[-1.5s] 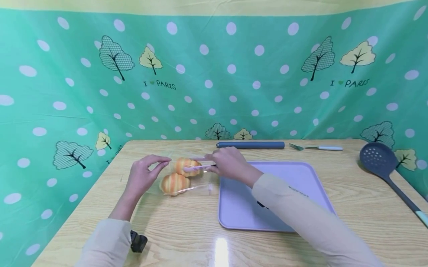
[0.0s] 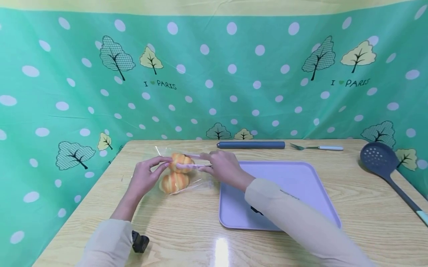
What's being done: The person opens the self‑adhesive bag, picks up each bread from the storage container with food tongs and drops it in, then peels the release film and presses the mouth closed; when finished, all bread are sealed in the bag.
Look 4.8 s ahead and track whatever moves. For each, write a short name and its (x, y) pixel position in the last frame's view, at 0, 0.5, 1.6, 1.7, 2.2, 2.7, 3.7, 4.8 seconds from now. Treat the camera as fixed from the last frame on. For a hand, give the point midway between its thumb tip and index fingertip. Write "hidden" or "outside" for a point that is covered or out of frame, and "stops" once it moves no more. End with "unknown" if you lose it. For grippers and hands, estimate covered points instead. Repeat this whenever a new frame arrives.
striped croissant bread: (174, 183) (174, 190) (177, 188) (177, 186) (183, 180) (179, 189) (183, 184) (184, 181)
striped croissant bread: (182, 163) (183, 170) (184, 169) (183, 167) (186, 163) (183, 171) (194, 166) (196, 162)
pink-tipped food tongs: (203, 162) (205, 167) (206, 167) (206, 167) (208, 162) (205, 168) (216, 165) (215, 162)
left hand: (166, 164) (166, 165) (166, 167) (166, 166) (167, 162) (167, 166) (170, 165) (176, 162)
right hand: (196, 164) (199, 170) (199, 170) (200, 169) (201, 165) (198, 173) (211, 168) (212, 164)

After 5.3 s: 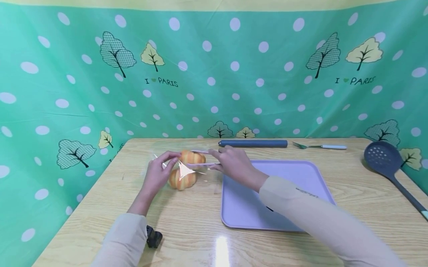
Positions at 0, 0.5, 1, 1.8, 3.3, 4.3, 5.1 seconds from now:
pink-tipped food tongs: (211, 159) (210, 163) (207, 159) (205, 158) (241, 164) (351, 159) (383, 183)
right hand: (206, 162) (204, 165) (202, 163) (199, 161) (229, 164) (313, 153) (361, 177)

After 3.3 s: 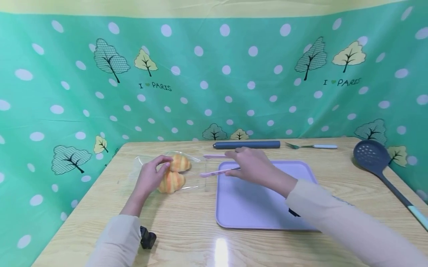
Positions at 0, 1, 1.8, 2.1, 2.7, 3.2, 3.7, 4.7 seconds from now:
pink-tipped food tongs: (229, 164) (325, 156) (363, 179) (362, 186) (355, 189) (354, 189) (351, 193) (351, 193)
right hand: (222, 166) (303, 153) (349, 175) (350, 185) (345, 191) (344, 183) (321, 171) (228, 175)

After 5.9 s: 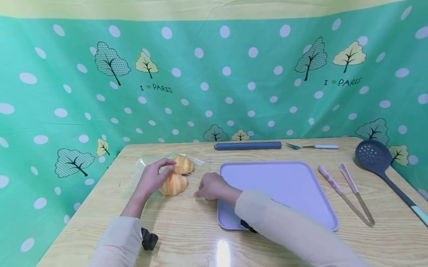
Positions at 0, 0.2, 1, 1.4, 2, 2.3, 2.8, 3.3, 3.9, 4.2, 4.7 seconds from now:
clear plastic bag: (171, 176) (171, 176) (172, 179) (171, 179) (164, 178) (164, 179) (176, 181) (177, 179) (180, 172) (182, 168) (183, 161)
striped croissant bread: (174, 185) (174, 185) (174, 188) (178, 188) (185, 188) (185, 189) (181, 191) (185, 190) (190, 183) (193, 176) (195, 161)
striped croissant bread: (183, 165) (183, 165) (185, 168) (189, 171) (192, 174) (191, 174) (185, 171) (176, 171) (174, 168) (172, 166) (170, 156)
left hand: (170, 166) (170, 166) (178, 158) (201, 156) (205, 163) (203, 162) (193, 153) (178, 146) (164, 140) (153, 139) (142, 134)
right hand: (196, 199) (193, 199) (190, 204) (190, 207) (191, 210) (192, 209) (194, 196) (199, 185) (206, 173) (207, 161) (209, 144)

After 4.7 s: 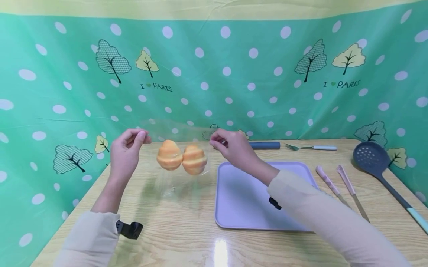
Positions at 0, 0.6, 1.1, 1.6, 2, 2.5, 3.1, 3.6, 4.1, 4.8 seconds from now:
clear plastic bag: (181, 159) (179, 153) (187, 157) (188, 163) (187, 162) (187, 161) (188, 167) (186, 168) (187, 173) (187, 172)
striped croissant bread: (194, 159) (192, 153) (199, 161) (202, 169) (202, 167) (200, 166) (201, 176) (200, 173) (200, 183) (201, 183)
striped croissant bread: (169, 155) (167, 151) (177, 160) (180, 166) (178, 167) (177, 166) (178, 175) (177, 170) (177, 178) (177, 180)
left hand: (142, 132) (141, 124) (158, 133) (160, 142) (151, 137) (152, 142) (152, 150) (143, 147) (149, 152) (153, 147)
right hand: (207, 143) (209, 118) (203, 134) (208, 144) (207, 135) (205, 137) (205, 148) (211, 143) (208, 149) (203, 137)

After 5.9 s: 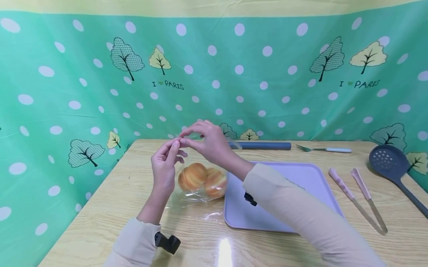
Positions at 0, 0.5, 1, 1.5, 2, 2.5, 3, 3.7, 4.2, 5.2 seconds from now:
thin release film strip: hidden hidden hidden hidden hidden hidden (196, 138) (205, 132) (218, 131) (246, 135)
left hand: (176, 141) (179, 142) (182, 143) (184, 141) (184, 141) (185, 142) (183, 144) (169, 140) (165, 141) (158, 142)
right hand: (177, 139) (180, 140) (183, 138) (184, 136) (186, 135) (186, 136) (196, 130) (210, 124) (229, 123) (270, 127)

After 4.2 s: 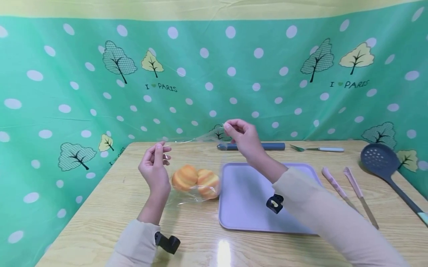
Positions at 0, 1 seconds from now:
thin release film strip: (211, 133) (239, 136)
right hand: (222, 125) (262, 128)

